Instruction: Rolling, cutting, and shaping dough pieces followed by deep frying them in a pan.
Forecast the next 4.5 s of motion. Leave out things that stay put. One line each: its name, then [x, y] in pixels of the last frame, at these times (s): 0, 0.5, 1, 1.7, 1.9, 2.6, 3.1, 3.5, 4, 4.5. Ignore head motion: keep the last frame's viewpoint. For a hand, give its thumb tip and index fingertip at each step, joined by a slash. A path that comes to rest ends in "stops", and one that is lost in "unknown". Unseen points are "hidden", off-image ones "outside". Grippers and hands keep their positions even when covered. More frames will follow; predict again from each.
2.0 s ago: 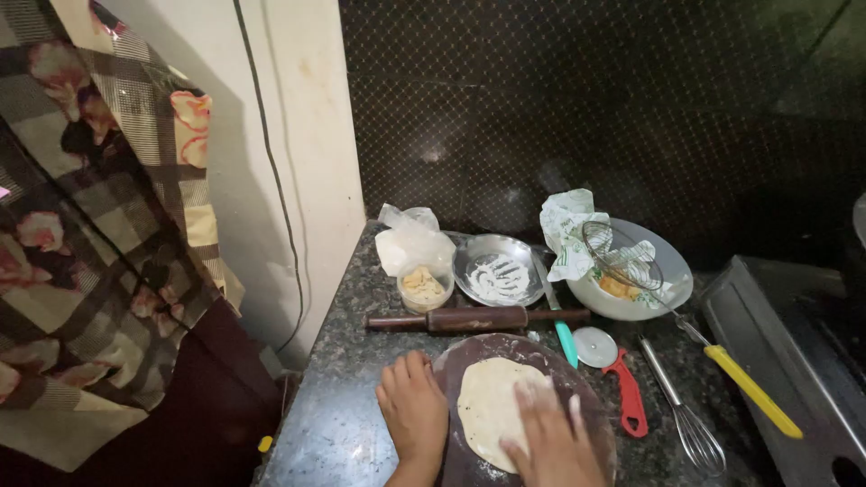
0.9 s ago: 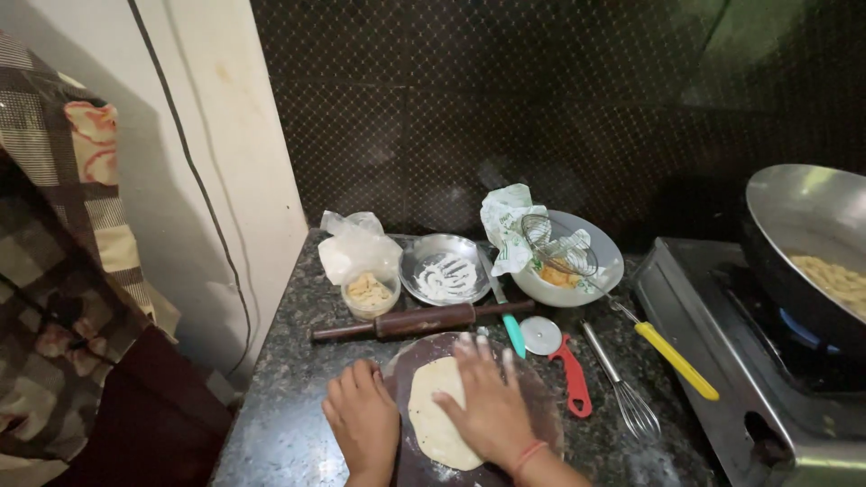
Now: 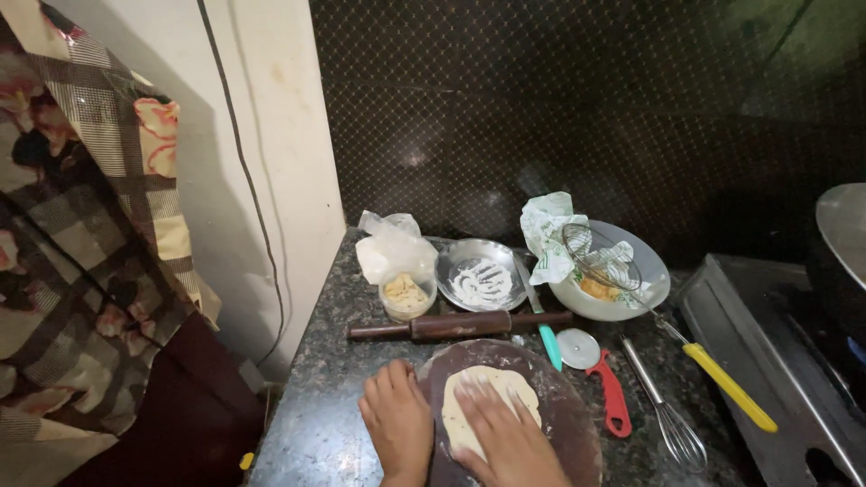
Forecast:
pale dough piece: [490, 400] [495, 422] [495, 427] [495, 435] [496, 436] [495, 439] [497, 444] [499, 446] stops
left hand: [414, 377]/[408, 372] [457, 382]/[441, 363] [474, 364]/[465, 360] [484, 404]/[474, 385] [481, 409]/[480, 386] [482, 424]/[476, 396] [481, 426]/[478, 396] [488, 438]/[480, 412] [491, 447]/[486, 417] [492, 456]/[487, 428]
right hand: [456, 452]/[464, 389] [512, 387]/[515, 366] [519, 388]/[511, 382] [504, 401]/[505, 388] [518, 399]/[509, 392] [509, 417]/[508, 402] [508, 421]/[509, 399] [504, 428]/[502, 404] [514, 445]/[511, 423] [517, 449]/[507, 425]

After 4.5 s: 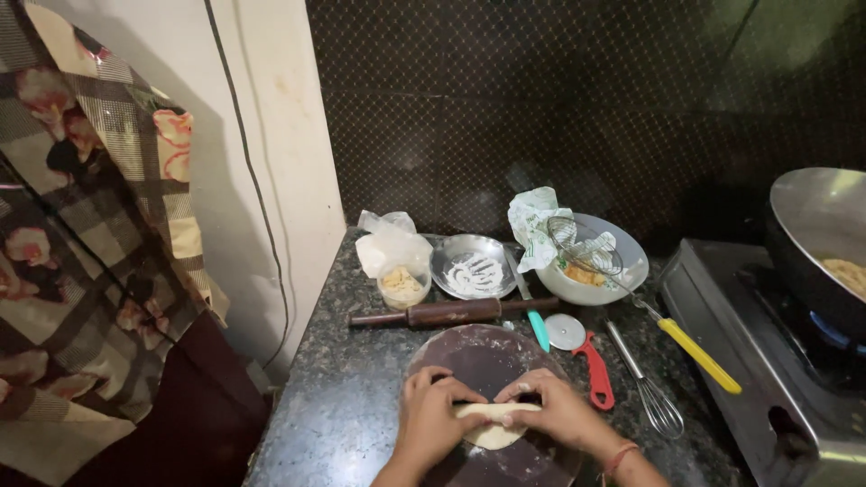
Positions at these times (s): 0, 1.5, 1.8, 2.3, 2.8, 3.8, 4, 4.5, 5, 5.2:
pale dough piece: [494, 418] [490, 372] [490, 381] [491, 380] [495, 382] [513, 372] stops
wire skimmer with yellow handle: [647, 308] [647, 308] [647, 308] [647, 308] [647, 308] [641, 304] [647, 284] outside outside outside
left hand: [484, 423]/[481, 399] [472, 381]/[479, 362] [495, 410]/[478, 367] [490, 417]/[474, 367] [458, 348]/[461, 337] [546, 307]/[495, 265] [579, 284]/[529, 251] [692, 190]/[632, 184] [719, 206]/[677, 201] [737, 208]/[686, 205]
right hand: [510, 421]/[501, 399] [505, 385]/[498, 366] [504, 411]/[496, 368] [504, 419]/[502, 366] [516, 342]/[511, 341] [627, 324]/[650, 296] [644, 294]/[647, 280] outside outside outside

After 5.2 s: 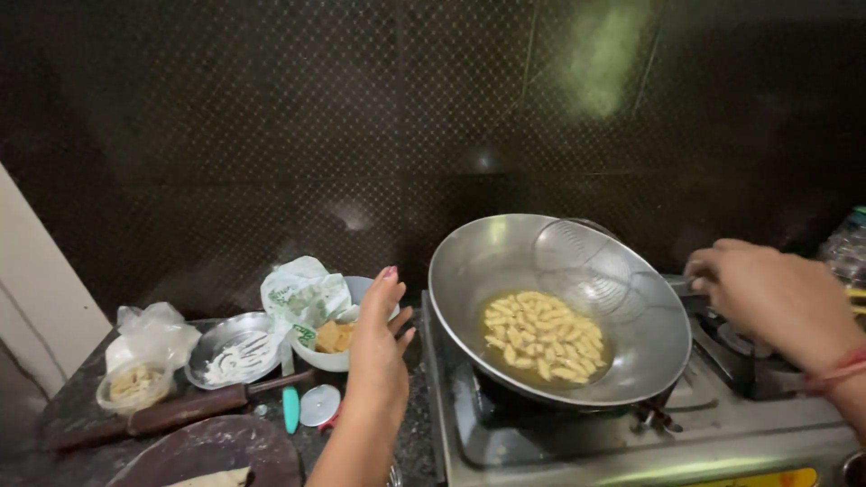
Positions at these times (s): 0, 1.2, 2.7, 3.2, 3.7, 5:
wire skimmer with yellow handle: [690, 283] [705, 308] [705, 266] [669, 318] [662, 320] [685, 326]
left hand: [384, 281]/[389, 273] [391, 286]/[388, 287] [386, 290]/[383, 293] stops
right hand: [697, 286]/[699, 279] [718, 316]/[710, 308] [716, 276]/[713, 262] [677, 318]/[670, 311] [667, 322]/[665, 315] [698, 334]/[685, 321]

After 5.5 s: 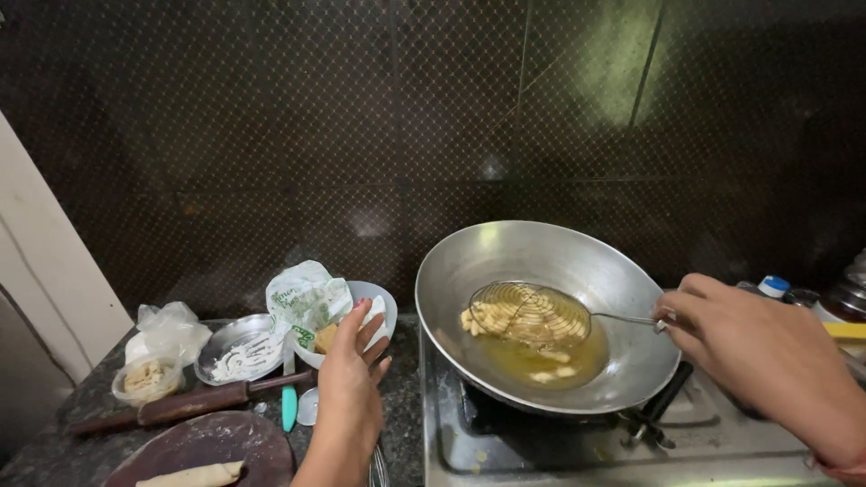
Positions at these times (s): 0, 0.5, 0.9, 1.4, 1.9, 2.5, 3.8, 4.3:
wire skimmer with yellow handle: [659, 323] [681, 291] [671, 312] [660, 335] [673, 299] [672, 304] [559, 289] [375, 355]
left hand: [359, 309]/[363, 307] [359, 308]/[364, 308] [363, 309]/[363, 308] [359, 311]/[363, 308] [359, 310]/[361, 309] [351, 312]/[357, 311] [265, 316]/[284, 302] [206, 361]/[229, 343]
right hand: [668, 335]/[670, 323] [690, 305]/[689, 289] [681, 321]/[679, 309] [672, 346]/[665, 339] [684, 306]/[674, 294] [676, 313]/[671, 302] [565, 298]/[558, 266] [372, 379]/[374, 340]

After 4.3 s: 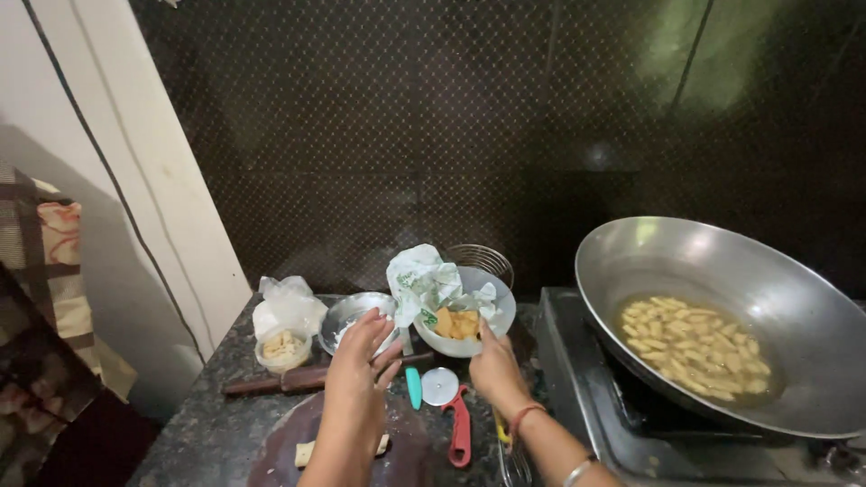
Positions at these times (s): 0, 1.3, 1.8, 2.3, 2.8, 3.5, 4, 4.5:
wire skimmer with yellow handle: [487, 331] [472, 343] stops
left hand: [372, 326]/[377, 311] [637, 440]/[659, 439] [714, 472]/[718, 481] [729, 481]/outside [734, 481]/outside [737, 479]/outside [732, 478]/outside [687, 441]/[700, 442]
right hand: [482, 354]/[482, 318] [705, 484]/[716, 479] outside outside outside outside outside [713, 470]/[721, 469]

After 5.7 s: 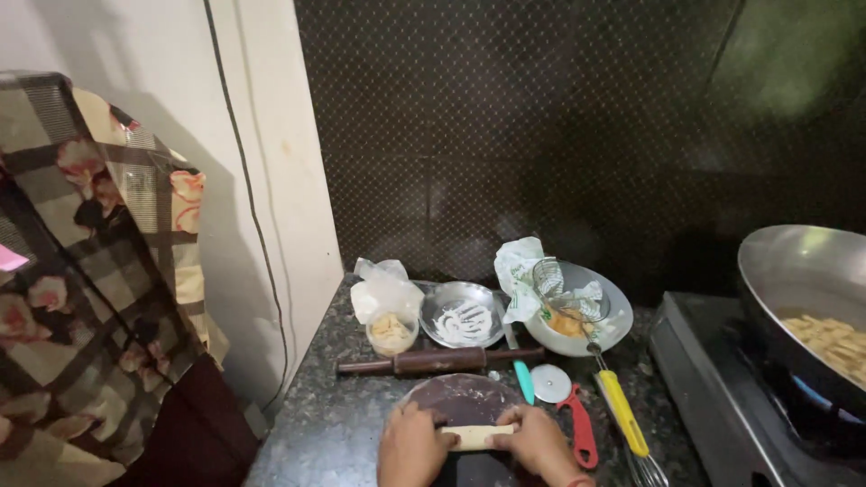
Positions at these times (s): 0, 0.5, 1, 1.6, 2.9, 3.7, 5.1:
pale dough piece: [475, 437] [472, 439] [486, 417] [477, 420] [480, 434] [482, 420] [482, 443]
left hand: [455, 441]/[445, 422] [479, 431]/[469, 419] [481, 411]/[499, 414] [485, 428]/[480, 403] [479, 419]/[484, 408] [491, 423]/[493, 405] [485, 460]/[477, 427]
right hand: [491, 440]/[507, 418] [483, 406]/[479, 389] [491, 375]/[482, 359] [482, 396]/[478, 380] [490, 424]/[483, 412] [491, 420]/[492, 389] [523, 397]/[536, 381]

